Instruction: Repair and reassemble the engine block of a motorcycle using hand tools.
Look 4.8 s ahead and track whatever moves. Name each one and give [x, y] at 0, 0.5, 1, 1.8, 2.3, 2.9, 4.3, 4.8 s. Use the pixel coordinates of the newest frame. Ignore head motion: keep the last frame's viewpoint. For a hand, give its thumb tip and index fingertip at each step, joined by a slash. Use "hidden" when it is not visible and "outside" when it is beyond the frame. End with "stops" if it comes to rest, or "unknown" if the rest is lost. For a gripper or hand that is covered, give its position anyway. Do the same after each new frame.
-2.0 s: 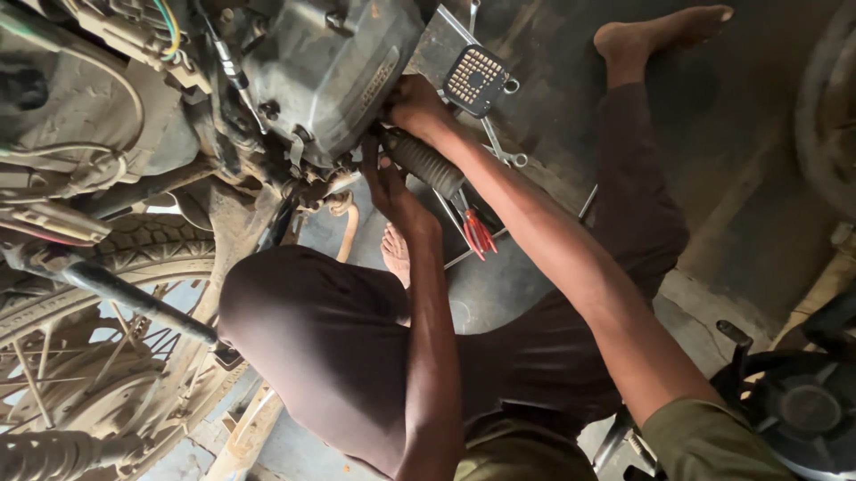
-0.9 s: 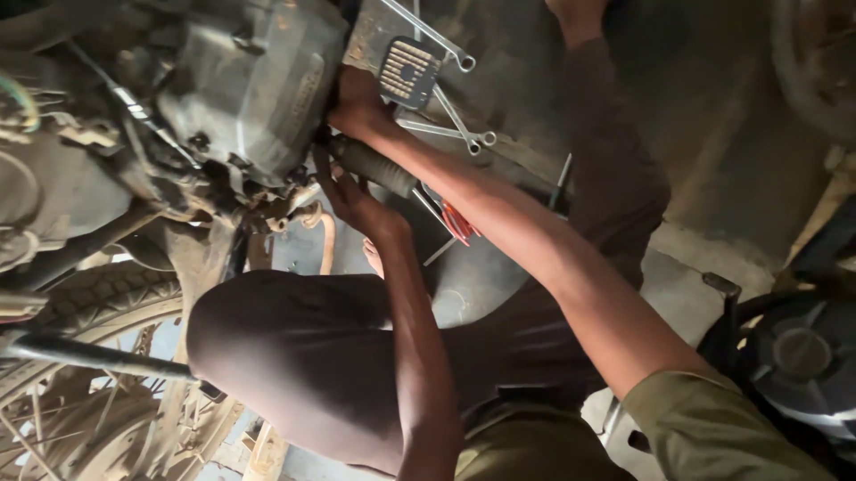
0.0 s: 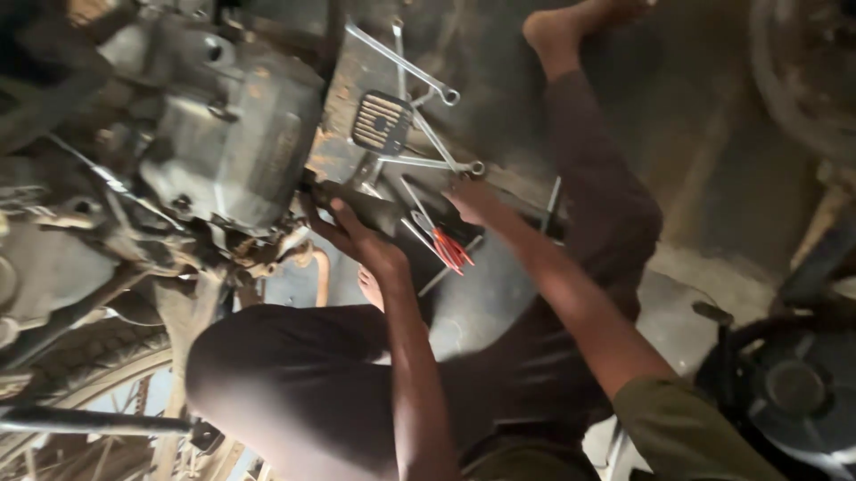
right hand: [458, 211]/[450, 199] [358, 80]/[354, 89] [331, 101]/[314, 88] [323, 107]/[309, 87] [320, 125]/[313, 105] [329, 113]/[319, 95] [345, 141]/[312, 110] [331, 120]/[328, 107]

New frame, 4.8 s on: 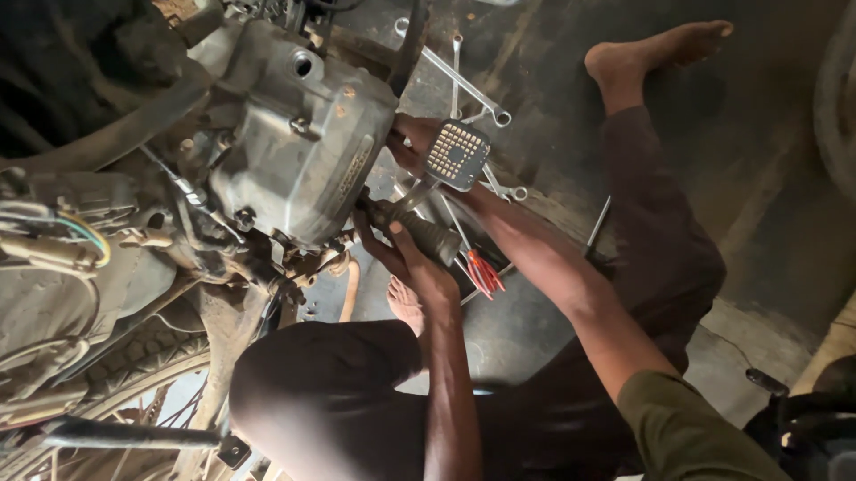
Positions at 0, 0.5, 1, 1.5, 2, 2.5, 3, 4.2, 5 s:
T-handle socket wrench with teal grip: [599, 223] [599, 223] [599, 223] [599, 223] [599, 223] [577, 224] [546, 219] [486, 159] [479, 175]
red-handled screwdriver: [467, 243] [467, 243] [467, 243] [480, 281] [483, 239] stops
left hand: [393, 224]/[356, 212] [388, 226]/[354, 213] [382, 237]/[344, 222] [382, 247]/[340, 231] [378, 249]/[333, 232] [374, 243]/[330, 229] [376, 240]/[339, 226] [411, 118]/[416, 92] [469, 139]/[492, 131]
right hand: [388, 138]/[386, 125] [404, 164]/[374, 131] [418, 242]/[421, 230] [465, 285]/[468, 283] [471, 269]/[477, 264] [546, 238]/[577, 229] [540, 213]/[542, 199] [549, 194]/[516, 148] [620, 157]/[663, 115]

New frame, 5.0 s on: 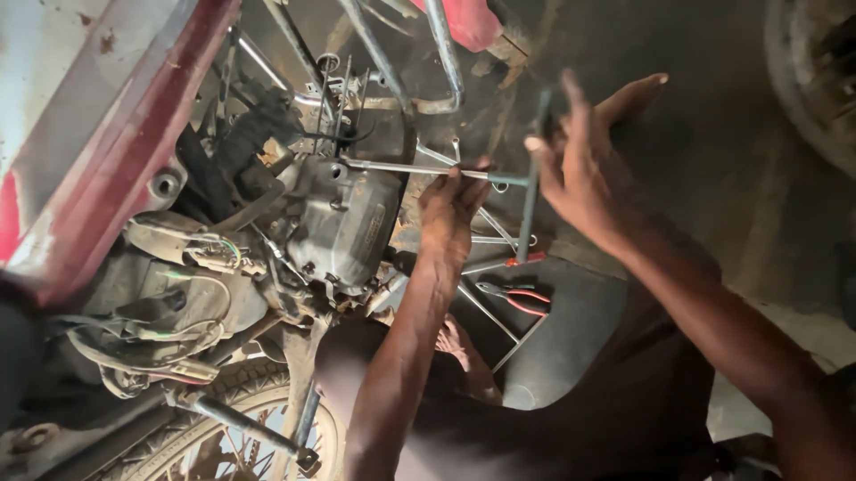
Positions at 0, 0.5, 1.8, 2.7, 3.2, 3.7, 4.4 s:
T-handle socket wrench with teal grip: [448, 172] [437, 169] [438, 171] [440, 168] [430, 162] [432, 171] [425, 171]
left hand: [453, 169]/[468, 163] [444, 162]/[449, 158] [438, 169]/[431, 161] [450, 162]/[438, 152] stops
right hand: [526, 149]/[549, 126] [578, 173]/[569, 139] [593, 211]/[560, 214] [572, 190]/[555, 166] [538, 193]/[536, 154] [527, 209]/[512, 192] [520, 201]/[492, 185]

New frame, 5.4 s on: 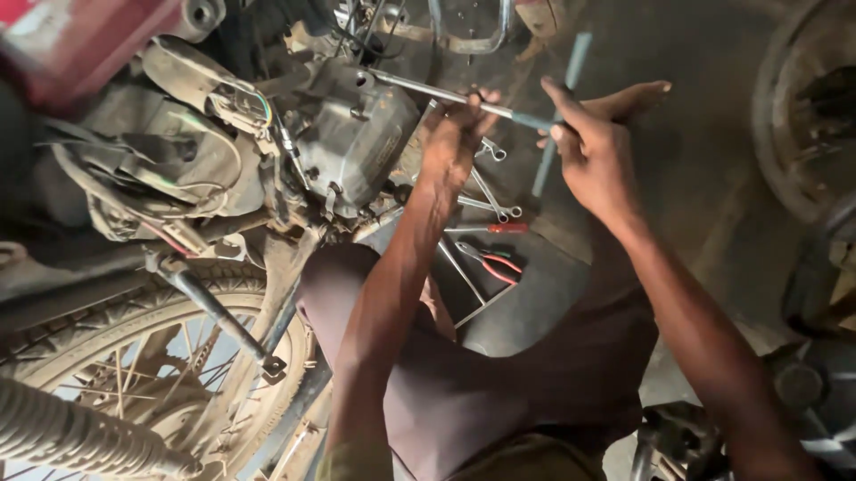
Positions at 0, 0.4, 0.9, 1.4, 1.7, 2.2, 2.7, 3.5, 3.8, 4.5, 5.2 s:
T-handle socket wrench with teal grip: [475, 103] [489, 144] [473, 148] [464, 145] [468, 148] [466, 148] [470, 144] stops
left hand: [477, 104]/[471, 97] [504, 144]/[494, 137] [495, 147]/[480, 133] [476, 137]/[463, 124] [474, 138]/[461, 126] [510, 154]/[500, 132] [491, 141]/[482, 127] [488, 135]/[473, 121] stops
right hand: [559, 134]/[550, 86] [589, 183]/[589, 133] [575, 180]/[569, 146] [614, 231]/[578, 228] [571, 207]/[591, 145] [581, 181]/[601, 142] [589, 266]/[566, 267] [610, 237]/[586, 217] [601, 222]/[595, 184] [573, 175]/[578, 136] [557, 195]/[569, 159]

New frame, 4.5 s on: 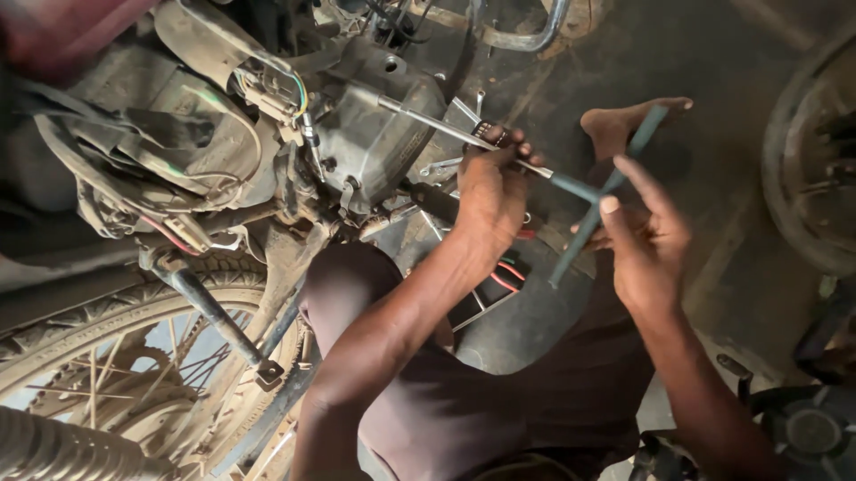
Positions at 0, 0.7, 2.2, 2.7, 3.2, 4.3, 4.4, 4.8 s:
T-handle socket wrench with teal grip: [498, 151] [494, 149] [451, 223] [449, 223] [450, 228] [449, 222] stops
left hand: [515, 146]/[499, 129] [513, 145]/[500, 127] [461, 209]/[447, 200] [456, 211]/[444, 202] [454, 213]/[443, 203] [439, 203]/[428, 196] stops
right hand: [610, 202]/[617, 158] [588, 220]/[606, 184] [548, 266]/[526, 258] [560, 260]/[531, 257] [552, 363]/[530, 351] [578, 285]/[565, 241] [561, 311]/[549, 281] [569, 288]/[568, 281]

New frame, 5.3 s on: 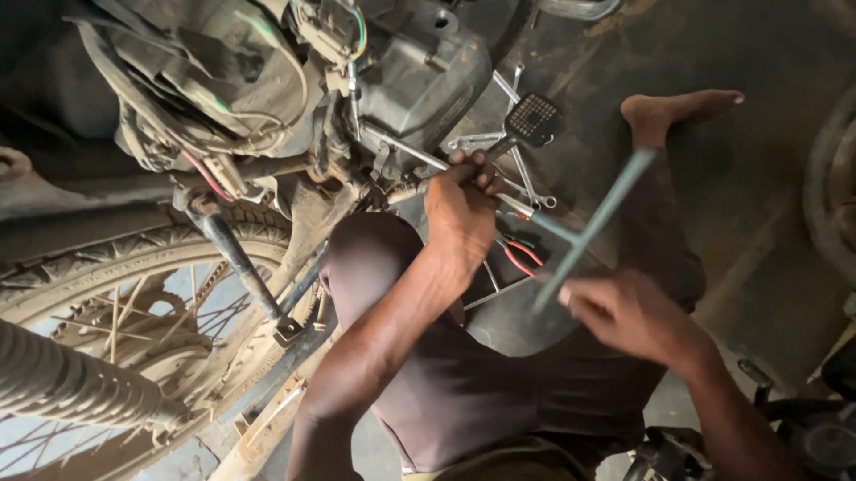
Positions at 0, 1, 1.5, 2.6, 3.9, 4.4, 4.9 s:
left hand: [472, 163]/[460, 153] [463, 159]/[451, 149] [460, 165]/[450, 149] [453, 160]/[444, 147] [417, 149]/[452, 140] [414, 149]/[450, 141] [413, 152]/[448, 147]
right hand: [583, 284]/[570, 266] [582, 261]/[601, 231] [589, 247]/[613, 214] [589, 230]/[556, 250] [562, 253]/[557, 224] [565, 265]/[568, 216] [569, 270]/[574, 223]

